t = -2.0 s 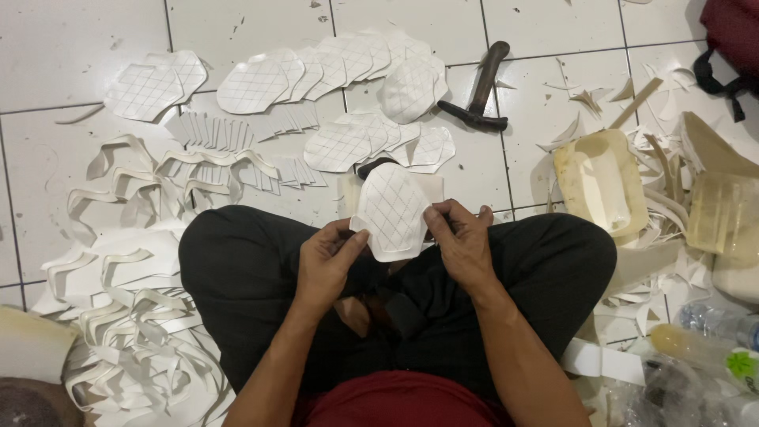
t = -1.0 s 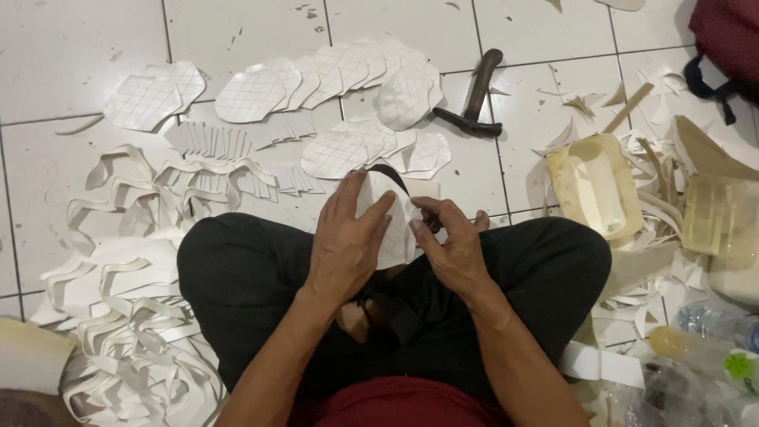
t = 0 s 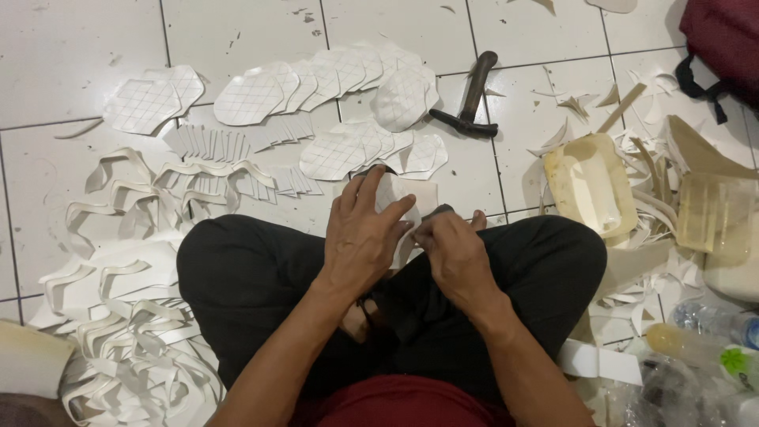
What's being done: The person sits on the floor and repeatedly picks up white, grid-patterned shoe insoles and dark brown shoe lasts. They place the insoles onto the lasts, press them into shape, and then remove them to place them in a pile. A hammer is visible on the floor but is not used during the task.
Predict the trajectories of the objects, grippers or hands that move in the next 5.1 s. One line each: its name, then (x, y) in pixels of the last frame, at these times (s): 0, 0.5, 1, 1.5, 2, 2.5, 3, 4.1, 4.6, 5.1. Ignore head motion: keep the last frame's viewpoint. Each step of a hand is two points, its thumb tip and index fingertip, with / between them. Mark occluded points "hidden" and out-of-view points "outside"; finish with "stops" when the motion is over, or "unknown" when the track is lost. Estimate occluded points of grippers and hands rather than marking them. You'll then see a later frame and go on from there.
white grid-patterned shoe piece: (391, 213) (402, 220) (385, 214) (391, 208) (387, 198) stops
white curved trim strip: (403, 249) (387, 307) (340, 347) (377, 314) (382, 345) (399, 325) (402, 318) (397, 242) stops
left hand: (408, 220)/(410, 199) (416, 218)/(409, 191) (387, 183)/(375, 179) (414, 193)/(411, 153) (342, 216)/(333, 248) (321, 277)/(380, 302) (397, 323)/(399, 299) (381, 242)/(384, 249) stops
right hand: (417, 230)/(418, 235) (391, 346)/(399, 353) (377, 383)/(373, 388) (397, 354)/(392, 347) (415, 343)/(412, 338) (437, 305)/(449, 287) (430, 309)/(439, 279) (414, 239)/(424, 239) stops

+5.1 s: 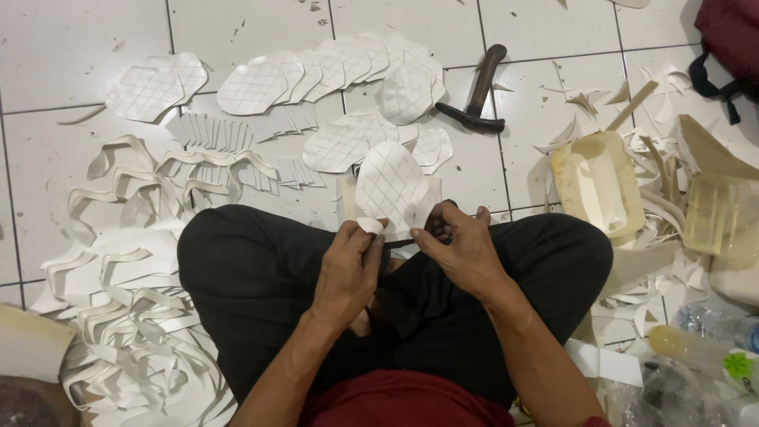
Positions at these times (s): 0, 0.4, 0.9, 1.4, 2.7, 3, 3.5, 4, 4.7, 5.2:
left hand: (382, 236)/(387, 237) (381, 238)/(388, 225) (381, 239)/(388, 223) (380, 236)/(374, 228) (380, 237)/(373, 232) (380, 237)/(366, 227) (404, 242)/(409, 232) (402, 252)/(406, 234) (400, 256)/(415, 233) (399, 256)/(414, 233)
right hand: (413, 233)/(424, 234) (412, 234)/(423, 231) (412, 233)/(423, 230) (410, 233)/(422, 230) (411, 232)/(423, 227) (411, 234)/(422, 229) (410, 232)/(424, 225) (421, 226)/(425, 225) (415, 222)/(424, 201) (424, 203)/(434, 200)

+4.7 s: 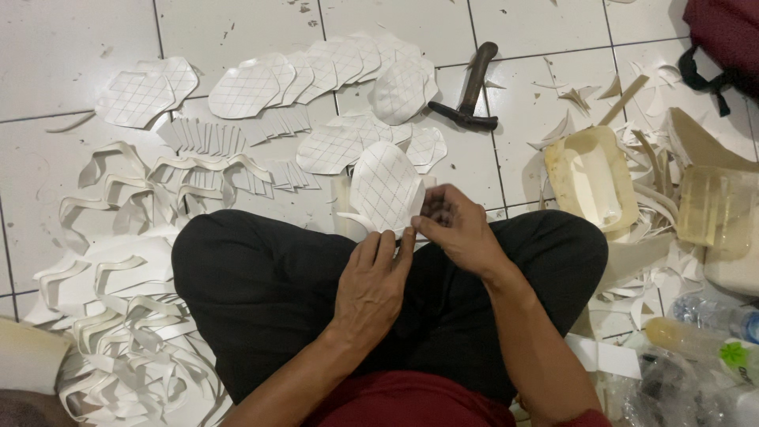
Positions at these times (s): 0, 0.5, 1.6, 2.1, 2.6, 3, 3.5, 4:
left hand: (397, 256)/(411, 232) (396, 256)/(411, 232) (398, 256)/(413, 231) (394, 257)/(412, 232) (379, 232)/(358, 216) (385, 222)/(366, 212) (365, 216)/(363, 211) (369, 212)/(359, 205)
right hand: (411, 221)/(420, 201) (420, 202)/(430, 199) (413, 190)/(414, 188) (412, 195)/(418, 202) (441, 202)/(450, 187) (389, 243)/(385, 238) (389, 246)/(376, 236) (390, 246)/(376, 236)

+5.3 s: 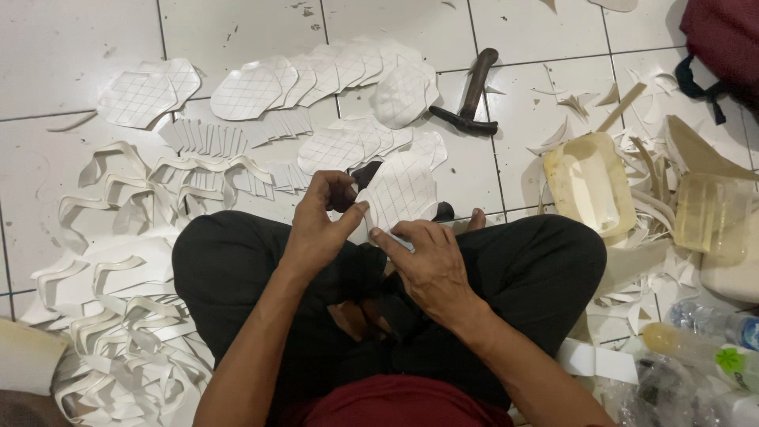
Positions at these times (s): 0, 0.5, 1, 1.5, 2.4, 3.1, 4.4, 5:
white grid-patterned shoe piece: (401, 195) (402, 193) (396, 198) (395, 225) (374, 209) (360, 209) (366, 200) (360, 191)
white curved trim strip: (394, 240) (395, 239) (391, 243) (391, 268) (392, 247) (385, 241) (397, 229) (392, 224)
dark cobbler's hammer: (472, 100) (472, 100) (472, 100) (472, 100) (474, 94) (487, 133) (428, 195) (424, 207)
left hand: (364, 204)/(351, 183) (372, 197)/(364, 190) (378, 214)/(355, 200) (377, 242)/(369, 232) (351, 224)/(354, 205) (353, 226)/(338, 208) (365, 213)/(352, 202) (357, 204)/(347, 198)
right hand: (392, 250)/(375, 233) (392, 247)/(377, 232) (418, 227)/(430, 209) (417, 233)/(425, 239) (487, 119)/(465, 99) (482, 137)/(492, 125) (418, 204)/(421, 169) (416, 216)/(416, 183)

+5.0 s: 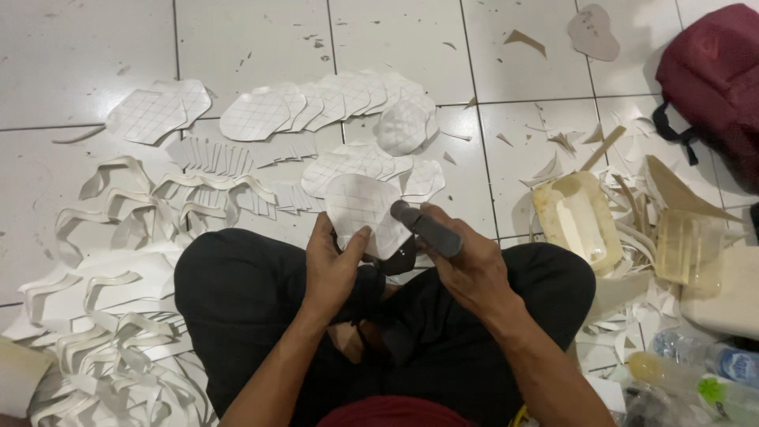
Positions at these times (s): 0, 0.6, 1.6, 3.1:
white curved trim strip: (396, 247) (399, 243) (398, 233) (396, 225)
dark cobbler's hammer: (429, 232) (450, 215) (439, 237) (472, 192)
left hand: (363, 227)/(353, 220) (364, 225)/(352, 218) (362, 218)/(354, 213) (328, 223)/(331, 224)
right hand: (420, 240)/(421, 209) (406, 231)/(420, 222) (418, 243)/(427, 230) (451, 199)/(460, 206)

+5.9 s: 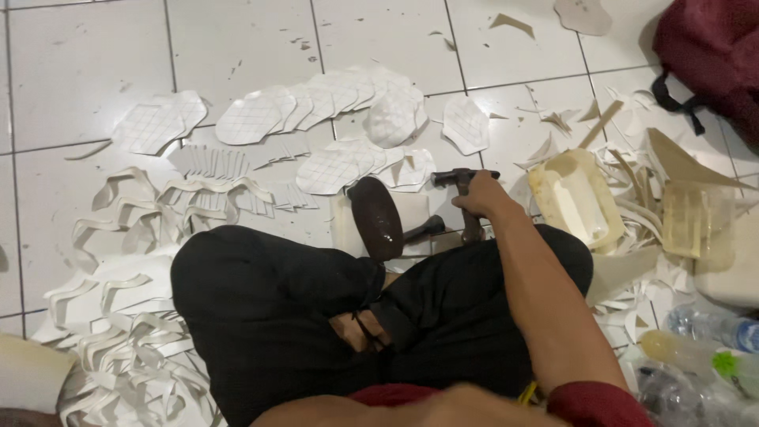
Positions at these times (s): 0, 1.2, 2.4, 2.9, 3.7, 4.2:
dark cobbler's hammer: (466, 197) (481, 181) (477, 178) stops
white curved trim strip: hidden hidden hidden (220, 175) (410, 240) (401, 237)
left hand: (674, 423)/(658, 419) (417, 331)/(415, 330) (241, 193)/(234, 183) (230, 183)/(234, 191) (410, 259)/(391, 268) (389, 226)/(360, 199)
right hand: (454, 199)/(482, 180) (472, 181)/(496, 167) (476, 160)/(489, 154) (475, 155)/(485, 151) (419, 246)/(422, 250) (421, 235)/(428, 235)

